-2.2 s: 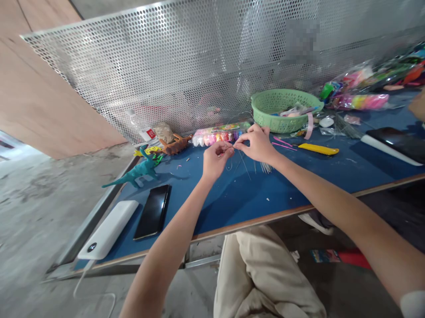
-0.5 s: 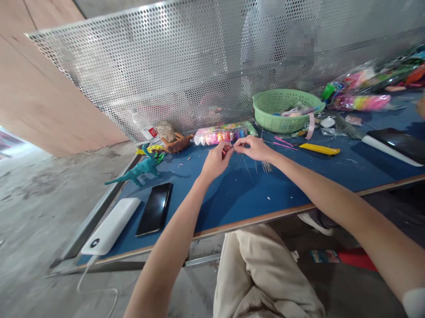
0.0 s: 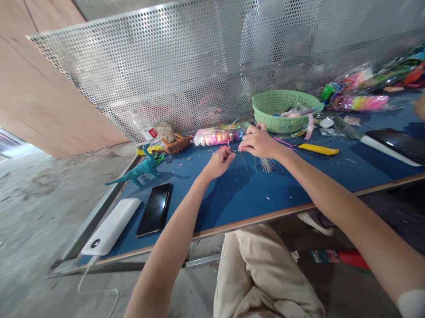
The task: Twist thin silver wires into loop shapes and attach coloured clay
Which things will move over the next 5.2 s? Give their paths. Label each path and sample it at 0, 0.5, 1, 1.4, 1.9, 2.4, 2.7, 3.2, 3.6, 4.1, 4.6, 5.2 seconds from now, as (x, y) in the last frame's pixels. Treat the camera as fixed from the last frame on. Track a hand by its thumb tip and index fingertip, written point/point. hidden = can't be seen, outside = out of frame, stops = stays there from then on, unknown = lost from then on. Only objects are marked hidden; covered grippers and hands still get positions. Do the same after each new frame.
thin silver wire loop: (232, 134) (218, 114) (215, 122) (235, 147) (228, 164) (231, 167) (233, 167) (230, 170) (226, 168) (225, 166) stops
left hand: (236, 154)/(233, 158) (225, 141)/(229, 142) (231, 147)/(233, 152) (239, 159)/(234, 141) (236, 148)/(235, 151) (240, 148)/(240, 146) (240, 147)/(238, 148) (242, 150)/(238, 152) (239, 152)/(235, 153) (236, 149)/(232, 150) stops
right hand: (240, 149)/(240, 153) (244, 130)/(242, 116) (238, 142)/(238, 146) (241, 142)/(242, 147) (242, 145)/(238, 140) (241, 148)/(241, 141) (241, 143)/(244, 139) (244, 140)/(243, 138) (244, 135)/(245, 133) (246, 134)/(246, 133) (242, 135)/(244, 136) (239, 138)/(239, 137)

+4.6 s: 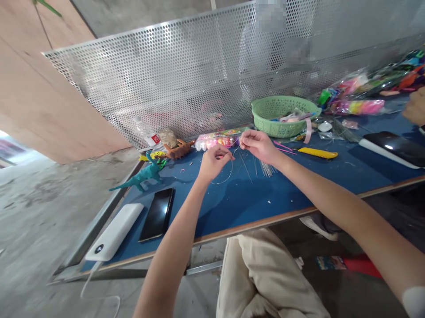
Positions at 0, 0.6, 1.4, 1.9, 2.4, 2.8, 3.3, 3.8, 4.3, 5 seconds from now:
thin silver wire loop: (222, 170) (223, 169) (223, 171) (225, 170) (208, 174) stops
left hand: (233, 155)/(231, 155) (233, 154)/(230, 154) (225, 150)/(229, 152) (233, 155)/(234, 160) (221, 163)/(223, 159) (232, 175)/(227, 160) (235, 180)/(228, 162) (235, 180)/(229, 162) (231, 173)/(232, 163) (242, 184)/(240, 165)
right hand: (243, 141)/(244, 141) (239, 143)/(240, 143) (242, 139)/(237, 137) (233, 153)/(233, 156) (246, 160)/(236, 152) (235, 170)/(229, 161) (227, 173)/(226, 171) (234, 168)/(232, 171) (246, 164)/(242, 165) (245, 164)/(244, 167)

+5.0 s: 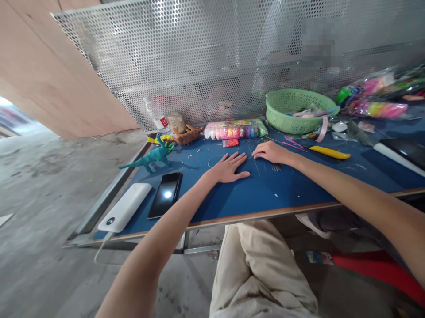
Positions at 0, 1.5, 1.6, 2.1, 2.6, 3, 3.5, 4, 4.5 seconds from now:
thin silver wire loop: (219, 162) (219, 162) (219, 162) (227, 152) (235, 156) (236, 158) (238, 164) (231, 168) (229, 171)
left hand: (250, 175)/(248, 157) (237, 155)/(238, 143) (227, 147)/(228, 144) (225, 141)/(230, 143) (235, 142)/(235, 138) (235, 140)/(235, 145) (238, 141)/(236, 149) (242, 151)/(237, 154) (243, 161)/(237, 162)
right hand: (254, 156)/(252, 159) (256, 147)/(255, 148) (254, 142)/(254, 143) (239, 133)/(236, 131) (241, 136)/(241, 142) (238, 134)/(237, 137) (241, 130)/(241, 136) (240, 150)/(235, 145) (238, 159)/(234, 154)

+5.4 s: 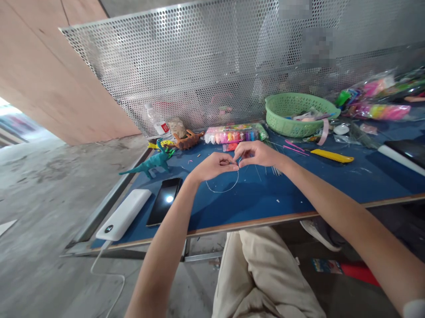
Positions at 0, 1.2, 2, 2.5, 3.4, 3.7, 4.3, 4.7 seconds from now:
thin silver wire loop: (222, 178) (222, 164) (220, 168) (219, 167) stops
left hand: (239, 169)/(237, 169) (235, 166)/(237, 166) (244, 162)/(241, 160) (241, 161)/(240, 161) stops
right hand: (240, 167)/(234, 157) (243, 162)/(243, 162) (245, 159)/(236, 159) (244, 161)/(240, 161) (247, 153)/(247, 155) (246, 150)/(247, 155) (251, 145)/(253, 150) (253, 143)/(252, 148)

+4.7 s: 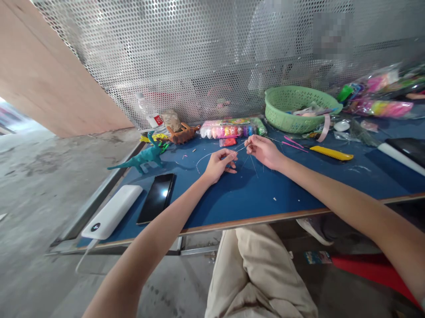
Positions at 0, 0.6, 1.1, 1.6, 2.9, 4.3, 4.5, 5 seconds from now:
left hand: (239, 154)/(236, 157) (240, 155)/(236, 158) (242, 158)/(237, 161) (241, 157)/(238, 160) (242, 156)/(239, 159) (237, 154)/(237, 165) (238, 156)/(239, 165) (231, 156)/(234, 165)
right hand: (250, 138)/(250, 143) (241, 152)/(235, 154) (243, 153)/(243, 154) (241, 153)/(241, 153) (241, 148)/(242, 149) (240, 155)/(240, 157) (243, 154)/(239, 157) (244, 147)/(243, 151)

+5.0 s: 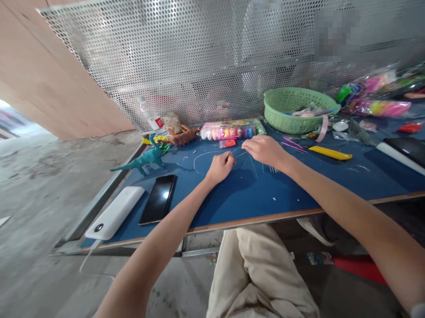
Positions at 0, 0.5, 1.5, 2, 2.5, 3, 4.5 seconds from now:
thin silver wire loop: (209, 162) (208, 160) (219, 156) (219, 156) (219, 156) hidden hidden
black smartphone: (158, 200) (158, 200) (158, 200) (158, 198) (181, 186) (202, 150) (206, 153)
left hand: (231, 157)/(234, 165) (230, 156)/(233, 165) (182, 180)/(174, 172) (173, 189)/(159, 192) (194, 184)/(184, 168) unknown
right hand: (243, 148)/(243, 152) (245, 151)/(243, 152) (260, 151)/(254, 147) (256, 153)/(250, 151) (253, 152)/(248, 152) (207, 170)/(204, 157) (215, 162)/(210, 154)

